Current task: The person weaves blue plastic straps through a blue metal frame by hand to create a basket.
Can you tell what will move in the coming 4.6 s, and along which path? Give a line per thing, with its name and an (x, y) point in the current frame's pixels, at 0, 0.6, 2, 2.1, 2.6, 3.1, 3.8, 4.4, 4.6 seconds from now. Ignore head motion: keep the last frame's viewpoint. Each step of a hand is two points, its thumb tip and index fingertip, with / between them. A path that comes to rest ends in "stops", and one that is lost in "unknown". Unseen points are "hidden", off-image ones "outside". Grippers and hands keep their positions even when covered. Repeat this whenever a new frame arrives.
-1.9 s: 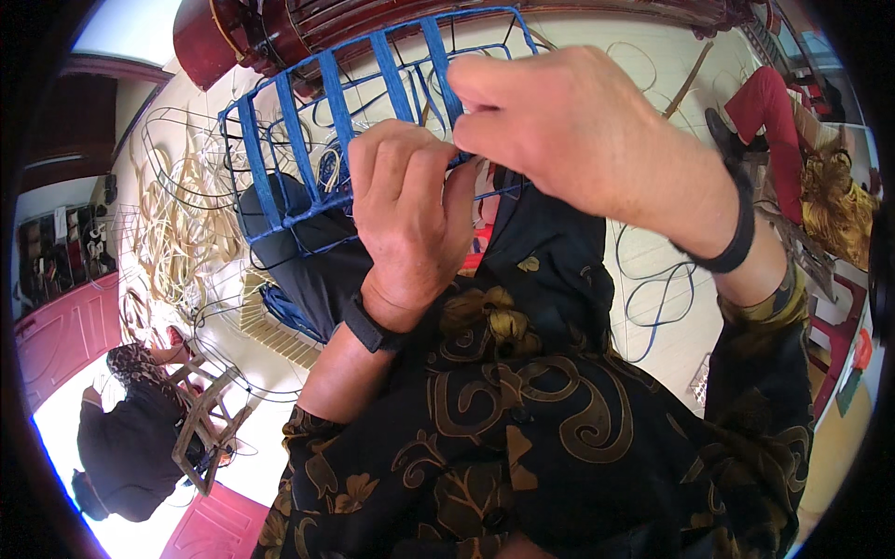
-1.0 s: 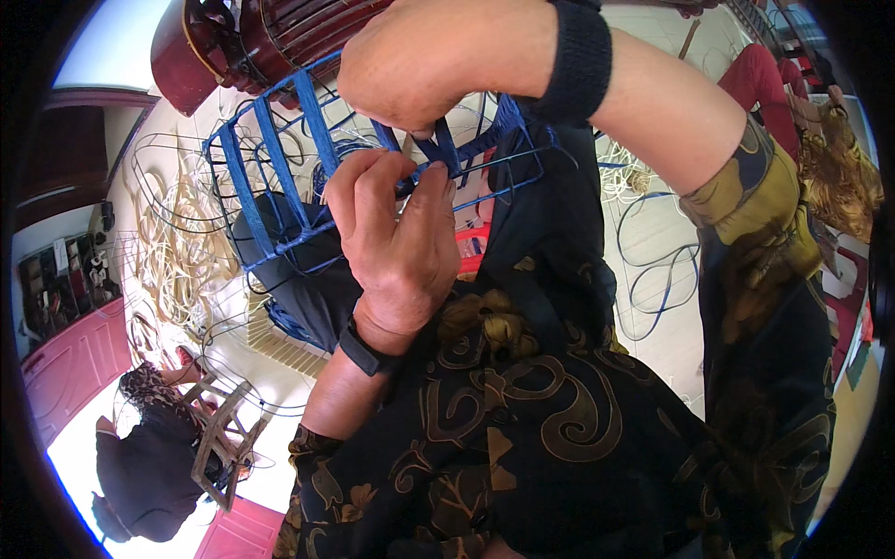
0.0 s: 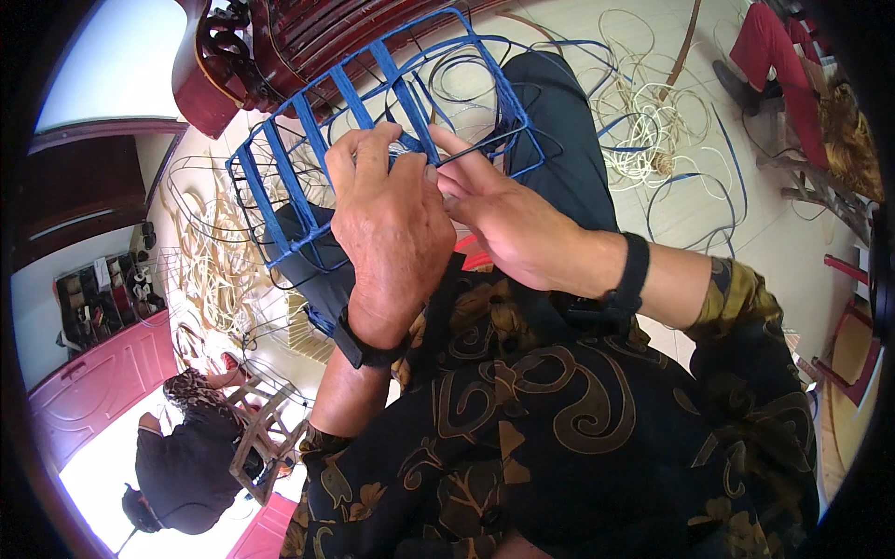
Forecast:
long blue plastic strap: (468, 145) (463, 151) (471, 180) (472, 179) (539, 193) (650, 210) (565, 205) (576, 197) (622, 210)
left hand: (421, 174)/(420, 161) (421, 175)/(419, 164) (423, 183)/(426, 169) (423, 183)/(425, 171) (431, 182)/(436, 163) (426, 176)/(438, 163) (438, 178)/(448, 161) (432, 182)/(440, 171) (433, 183)/(442, 167)
right hand: (441, 197)/(428, 142) (441, 169)/(422, 161) (492, 190)/(497, 209) (495, 188)/(498, 209) (642, 242)/(632, 248) unknown

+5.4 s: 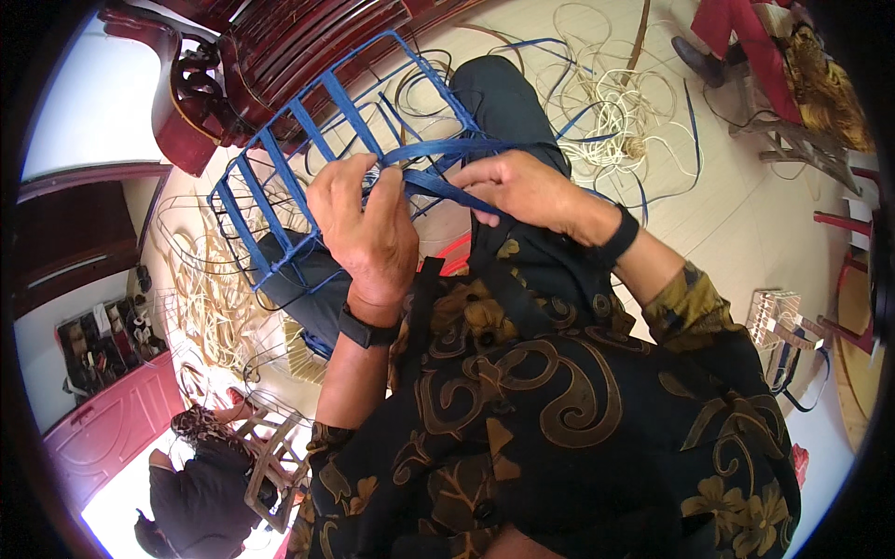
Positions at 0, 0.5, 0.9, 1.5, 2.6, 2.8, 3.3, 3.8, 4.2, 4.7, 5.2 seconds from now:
blue metal basket frame: (345, 162) (338, 173) (342, 163) (328, 175) (346, 168) (339, 176) (341, 170) (332, 168) stops
long blue plastic strap: (450, 190) (582, 215) (469, 191) (549, 196) (524, 192) (539, 190) (496, 193) (418, 173) (414, 180) (393, 163) (406, 161)
left hand: (390, 182)/(394, 169) (383, 191)/(388, 179) (393, 185)/(396, 168) (387, 194)/(386, 180) (401, 185)/(409, 170) (392, 190)/(396, 175) (398, 186)/(401, 173) (404, 191)/(401, 171) (390, 194)/(384, 181) stops
right hand: (468, 195)/(443, 196) (816, 292)/(816, 294) (508, 185)/(498, 183) (818, 295)/(821, 295) (727, 214)/(728, 220) (819, 295)/(821, 299) (626, 133)/(614, 104) (455, 188)/(431, 169) (460, 187)/(443, 176) (415, 151)/(416, 141) (413, 137)/(425, 125)

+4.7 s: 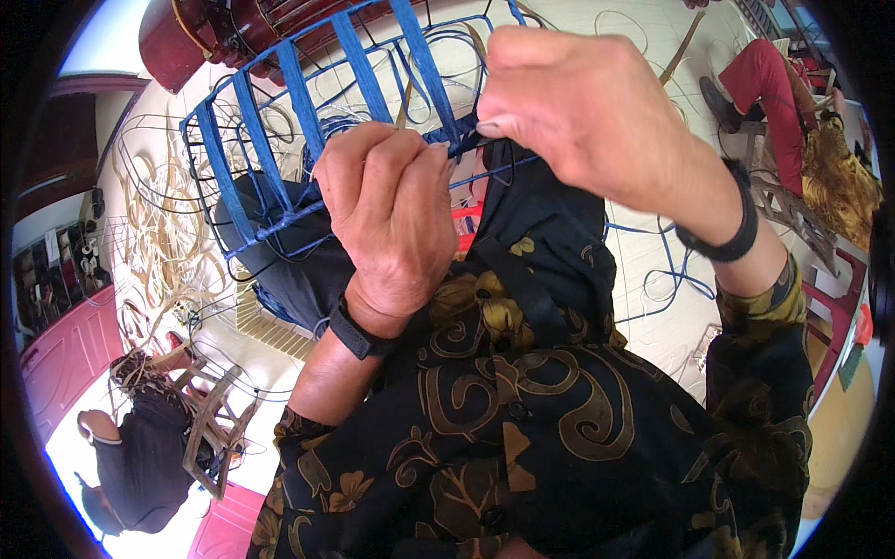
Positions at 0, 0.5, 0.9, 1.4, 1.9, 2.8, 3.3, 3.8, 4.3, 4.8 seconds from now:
blue metal basket frame: (361, 123) (368, 119) (375, 115) (382, 114) (392, 112) (382, 116) (381, 117) (381, 124) (396, 129) (395, 123)
long blue plastic strap: (464, 131) (465, 131) (469, 128) (495, 122) (523, 68) (497, 171) (528, 185) (632, 262) (572, 262) (541, 234)
left hand: (440, 172)/(438, 147) (435, 166)/(440, 142) (437, 164)/(458, 140) (451, 158)/(464, 141) (449, 152)/(463, 139) (436, 161)/(455, 126) (451, 163)/(472, 141) (449, 144)/(462, 130) (460, 166)/(487, 150) (470, 168)/(491, 150)
right hand: (497, 126)/(506, 116) (484, 106)/(498, 96) (483, 95)/(494, 88) (526, 194)/(516, 178) (471, 217)/(469, 138) (519, 195)/(516, 222) (550, 232)/(548, 256) (786, 409)/(758, 414) (642, 244)/(644, 245) (693, 308)/(692, 312)

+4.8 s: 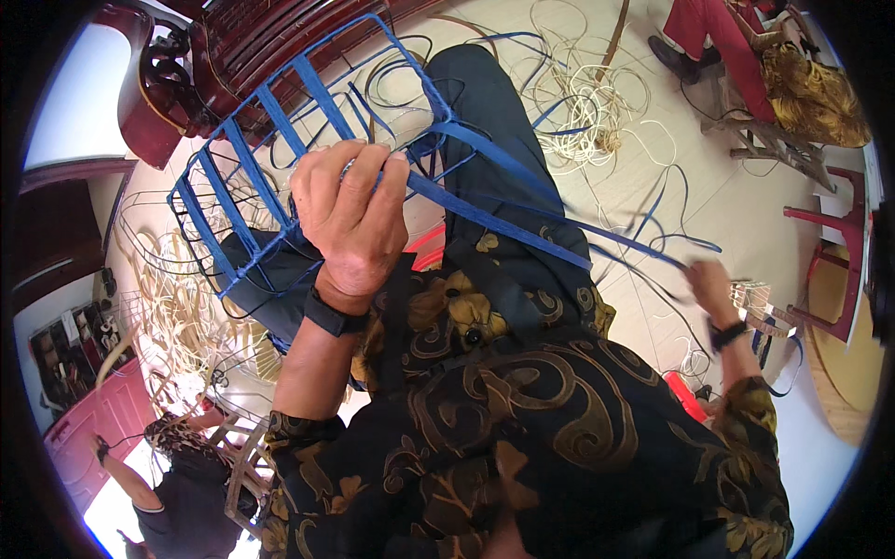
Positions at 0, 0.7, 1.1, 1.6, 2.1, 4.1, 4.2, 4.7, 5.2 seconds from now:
blue metal basket frame: (319, 162) (312, 156) (300, 160) (301, 158) (298, 160) (314, 159) (307, 161) (305, 160) (310, 169)
long blue plastic strap: (524, 231) (450, 202) (540, 230) (450, 201) (517, 207) (474, 213) (526, 203) (427, 186) (420, 182)
left hand: (392, 180)/(398, 160) (384, 178)/(395, 161) (391, 191)/(395, 169) (390, 182)/(397, 163) (401, 184)/(406, 164) (390, 178)/(396, 164) (390, 177)/(397, 163) (395, 176)/(399, 159) (370, 179)/(367, 165)
right hand: (693, 263)/(694, 267) (459, 205)/(469, 203) (756, 314)/(761, 316) (459, 187)/(455, 191) (760, 273)/(760, 275) (568, 188)/(566, 200) (660, 188)/(659, 189) (446, 207)/(444, 175) (462, 219)/(449, 200)

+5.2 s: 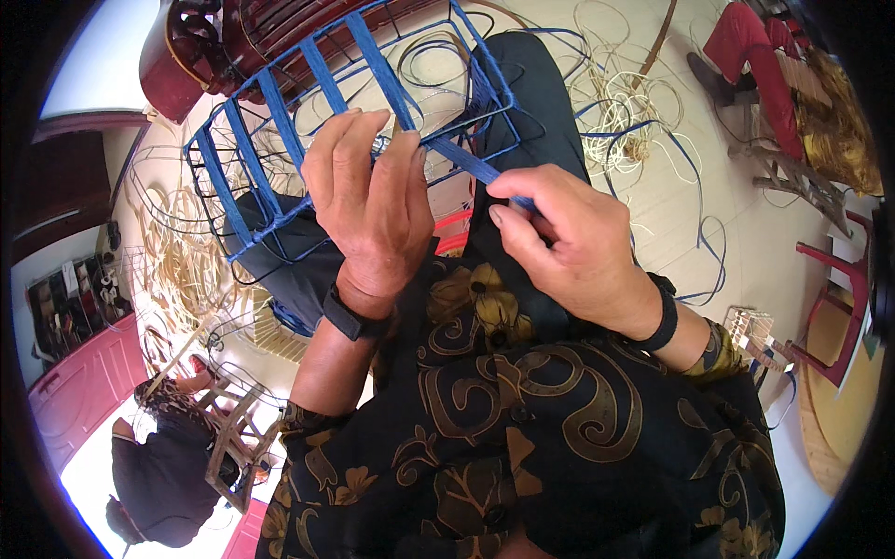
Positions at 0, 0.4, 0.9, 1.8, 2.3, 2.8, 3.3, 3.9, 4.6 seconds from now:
blue metal basket frame: (347, 131) (346, 132) (346, 146) (356, 134) (360, 124) stops
long blue plastic strap: (468, 162) (456, 146) (465, 150) (450, 104) (446, 101) (459, 98) (512, 77) (459, 138) (458, 145)
left hand: (410, 151)/(412, 135) (416, 146)/(419, 135) (415, 141)/(422, 138) (414, 139)/(424, 129) (415, 144)/(429, 125) (421, 134)/(432, 115) (427, 127)/(437, 127) (426, 131)/(432, 112) (429, 129)/(428, 121)
right hand: (507, 208)/(499, 186) (514, 186)/(494, 165) (519, 163)/(515, 158) (482, 67)/(506, 47) (473, 62)/(482, 55) (489, 70)/(497, 61) (496, 163)/(485, 122) (463, 155)/(460, 165) (445, 173)/(462, 157)

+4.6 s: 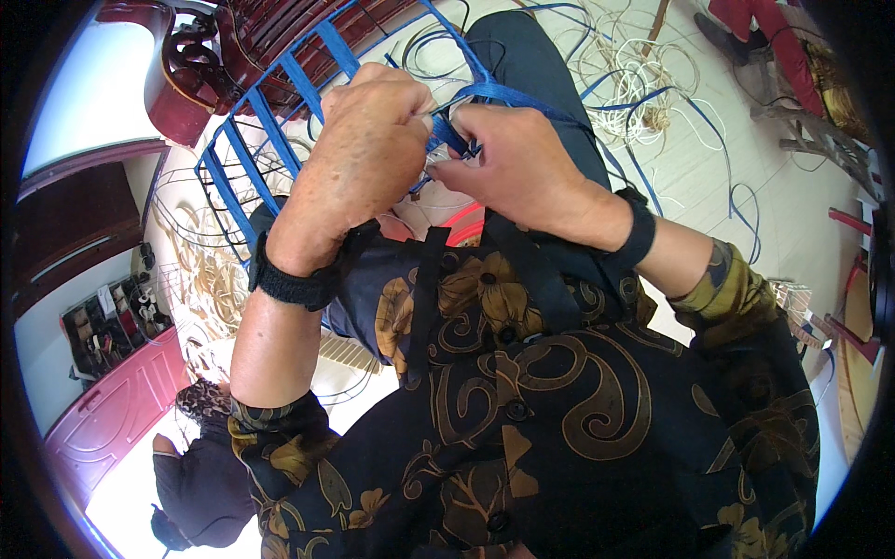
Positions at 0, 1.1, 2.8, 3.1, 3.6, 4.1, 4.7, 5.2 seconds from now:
blue metal basket frame: (350, 129) (331, 134) (349, 135) (355, 129) (358, 126) (351, 118) (340, 126) (339, 122)
long blue plastic strap: (450, 133) (476, 117) (576, 220) (492, 168) (580, 224) (491, 177) (556, 196) (529, 182)
left hand: (416, 122)/(415, 114) (418, 114)/(418, 107) (430, 138)/(443, 124) (430, 135)/(444, 122) (435, 139)/(446, 125) stops
right hand: (441, 163)/(458, 144) (503, 133)/(494, 125) (698, 298)/(706, 295) (527, 195)/(532, 171) (813, 325)/(815, 318) (493, 190)/(495, 186) (808, 214)/(810, 200) (627, 169)/(631, 181)

